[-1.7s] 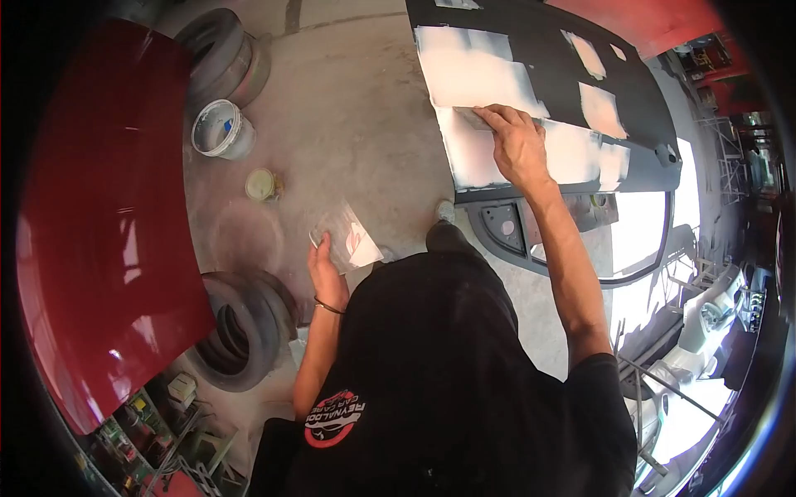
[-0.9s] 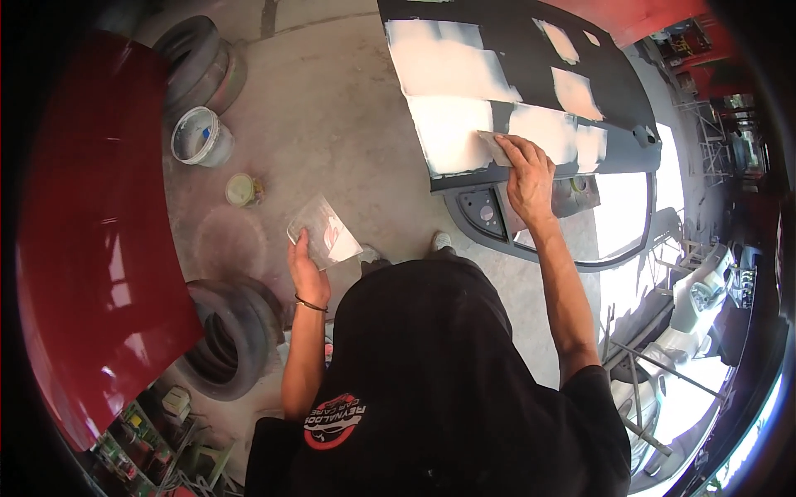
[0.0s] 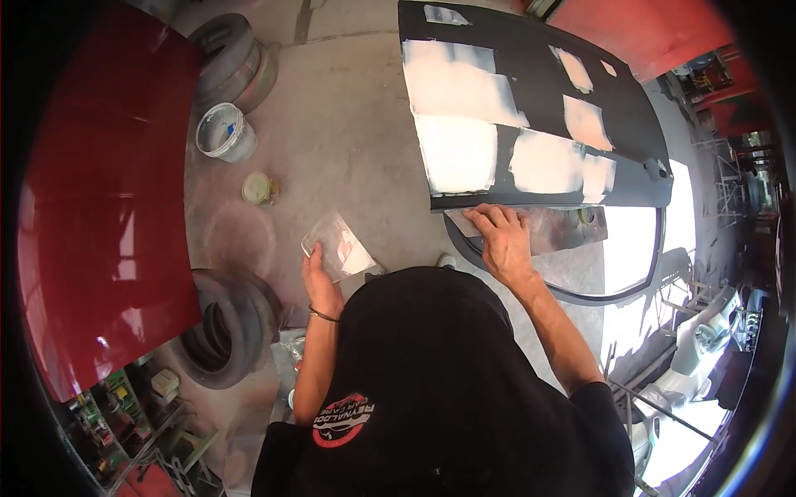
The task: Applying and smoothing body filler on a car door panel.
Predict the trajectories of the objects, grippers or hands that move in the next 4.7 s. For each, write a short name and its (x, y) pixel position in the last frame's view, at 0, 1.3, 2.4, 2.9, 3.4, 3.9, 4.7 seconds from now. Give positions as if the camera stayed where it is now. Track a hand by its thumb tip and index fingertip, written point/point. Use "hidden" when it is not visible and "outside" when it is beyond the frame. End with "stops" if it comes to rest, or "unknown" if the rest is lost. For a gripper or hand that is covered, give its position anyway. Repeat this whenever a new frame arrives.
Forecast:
large metal putty mixing plate: (338, 247) (370, 240) (493, 204) (530, 196) (412, 210) (428, 212) (424, 215)
small metal filler spreader: (473, 221) (494, 151) (533, 243) (539, 239) (554, 168) (520, 151) (516, 219)
left hand: (316, 243)/(320, 233) (350, 234)/(353, 225) (481, 186)/(489, 181) (527, 188)/(520, 172) (388, 200)/(401, 192) (403, 199)/(416, 197) (397, 201)/(411, 197)
right hand: (490, 229)/(471, 207) (512, 169)/(496, 144) (520, 254)/(530, 235) (558, 266)/(527, 247) (561, 183)/(557, 161) (534, 169)/(515, 147) (527, 230)/(510, 206)

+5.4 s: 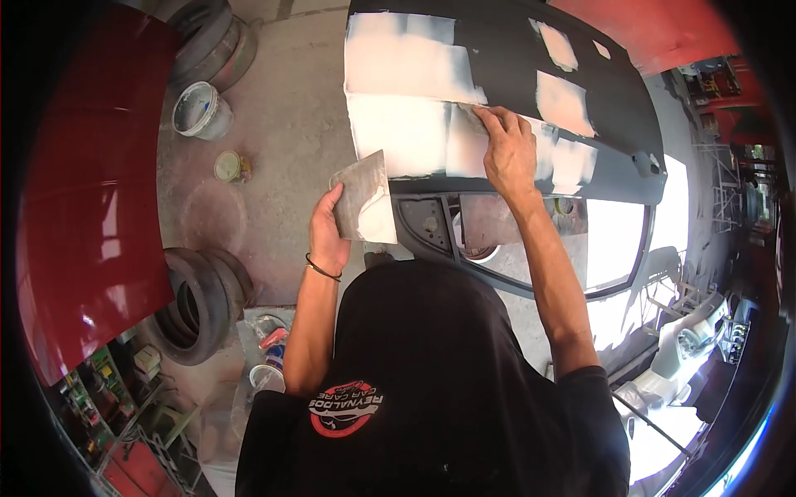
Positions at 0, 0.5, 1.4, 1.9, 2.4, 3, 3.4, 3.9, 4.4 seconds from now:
small metal filler spreader: (480, 118) (480, 206) (510, 129) (500, 207) (513, 119) (498, 210) (515, 152) (497, 187) (541, 145)
right hand: (498, 139)/(479, 110) (492, 221)/(475, 192) (525, 142)/(511, 118) (515, 224)/(501, 191) (533, 131)/(517, 113) (511, 224)/(496, 197) (533, 174)/(519, 144) (511, 204)/(496, 177) (553, 164)/(542, 134)

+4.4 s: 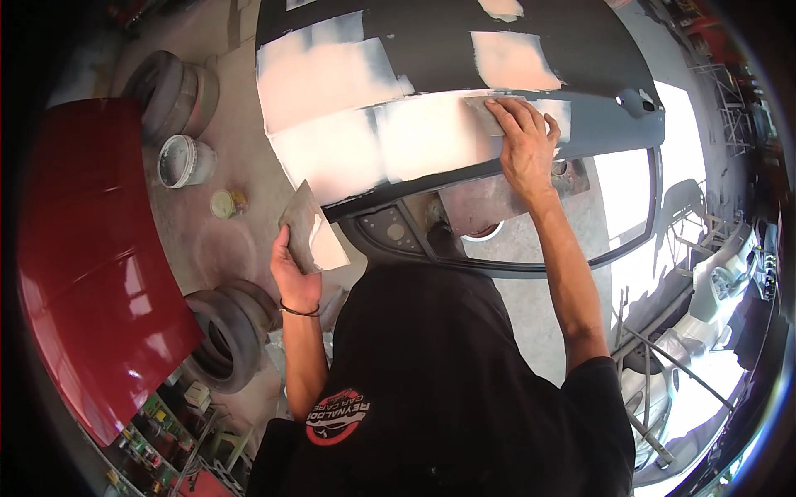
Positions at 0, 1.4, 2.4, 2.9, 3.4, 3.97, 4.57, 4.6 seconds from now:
large metal putty mixing plate: (312, 230) (303, 243) (279, 187) (313, 213) (312, 216) (305, 217) stops
small metal filler spreader: (496, 116) (487, 165) (509, 159) (499, 125) (504, 148) (530, 119) (539, 162) (540, 152)
left hand: (282, 229)/(298, 212) (270, 239)/(287, 211) (238, 198)/(252, 180) (280, 211)/(294, 199) stops
right hand: (516, 133)/(493, 103) (506, 181)/(481, 153) (531, 177)/(506, 145) (521, 138)/(498, 113) (520, 165)/(501, 139) (549, 137)/(529, 108) (551, 181)/(537, 149) (554, 174)/(540, 142)

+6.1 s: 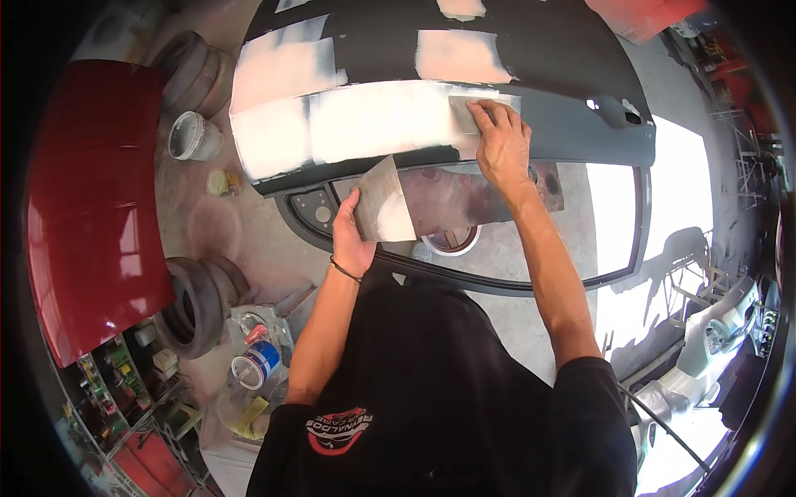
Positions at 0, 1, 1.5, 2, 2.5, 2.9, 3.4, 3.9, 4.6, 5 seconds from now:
large metal putty mixing plate: (383, 204) (400, 199) (447, 185) (410, 144) (400, 189) (398, 191) (396, 190) (393, 189) (409, 188) (403, 181)
small metal filler spreader: (473, 114) (490, 187) (497, 213) (505, 175) (490, 115) (498, 101) (504, 174) (493, 120) (508, 193) (451, 215)
left hand: (354, 191)/(374, 185) (381, 184)/(391, 181) (428, 160)/(439, 156) (388, 132)/(398, 126) (373, 171)/(390, 167) (370, 174)/(387, 169) (368, 176)/(384, 171) (366, 176)/(382, 169) (381, 175)/(400, 171) (387, 160)/(403, 155)
right hand: (489, 134)/(473, 104) (490, 205)/(486, 171) (506, 239)/(484, 208) (517, 193)/(498, 164) (510, 129)/(492, 103) (518, 121)/(497, 95) (512, 189)/(498, 157) (516, 137)/(496, 109) (500, 218)/(500, 175) (448, 239)/(428, 210)

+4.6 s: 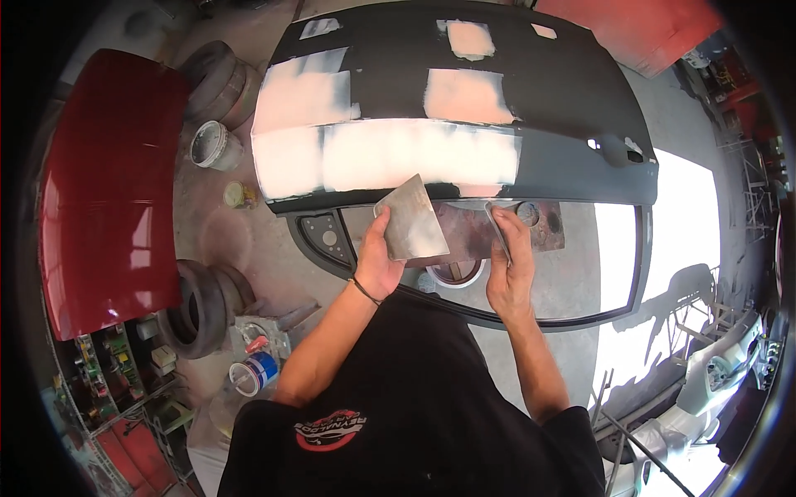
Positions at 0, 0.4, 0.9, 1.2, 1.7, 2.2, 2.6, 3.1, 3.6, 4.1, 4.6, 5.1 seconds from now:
large metal putty mixing plate: (410, 221) (402, 214) (264, 152) (284, 187) (263, 199) (287, 194) (317, 183) (370, 226) (385, 232) (378, 234) stops
small metal filler spreader: (500, 231) (443, 249) (341, 254) (376, 206) (296, 243) (294, 244) (414, 220) (481, 108) (444, 76) (447, 80) (473, 68) (463, 70)
left hand: (385, 207)/(403, 204) (388, 195)/(404, 190) (239, 152)/(254, 133) (259, 175)/(279, 159) (252, 193)/(272, 174) (270, 174)/(295, 166) (305, 157)/(330, 147) (357, 208)/(370, 203) (369, 219)/(383, 216) (362, 219)/(376, 218) stops
right hand: (492, 254)/(492, 214) (441, 271)/(421, 244) (348, 243)/(344, 229) (384, 198)/(386, 185) (308, 269)/(275, 238) (300, 268)/(261, 249) (423, 245)/(398, 197) (482, 114)/(467, 94) (454, 79)/(445, 72) (459, 84)/(450, 80) (480, 76)/(470, 68) (474, 76)/(464, 70)

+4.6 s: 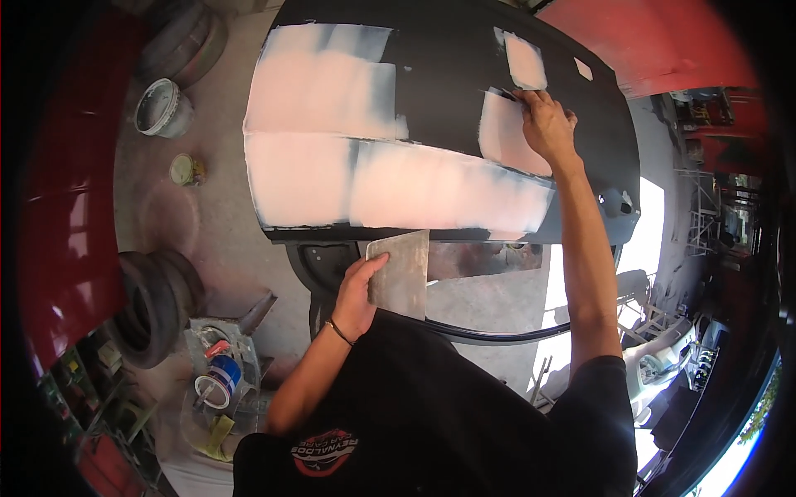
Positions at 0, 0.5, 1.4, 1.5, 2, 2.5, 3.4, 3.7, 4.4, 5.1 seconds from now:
large metal putty mixing plate: (398, 273) (395, 274) (389, 272) (389, 272) (388, 271) (387, 269) (345, 253) (276, 195) (99, 200) (121, 63)
small metal filler spreader: (524, 98) (515, 100) (550, 119) (540, 123) (559, 160) (538, 174) (526, 116) (445, 18) (95, 158) (118, 71)
left hand: (380, 256)/(392, 253) (379, 257)/(390, 255) (370, 254)/(383, 249) (370, 254)/(384, 249) (369, 254)/(382, 249) (367, 251)/(383, 246) (322, 242)/(332, 227) (235, 207)/(242, 170) (80, 205)/(90, 190) (110, 58)/(122, 56)
right hand: (530, 111)/(518, 96) (526, 112)/(513, 98) (561, 136)/(545, 114) (555, 142)/(540, 121) (572, 174)/(560, 149) (555, 191)/(540, 170) (537, 129)/(528, 104) (448, 9)/(445, 2) (123, 155)/(92, 159) (131, 91)/(97, 86)

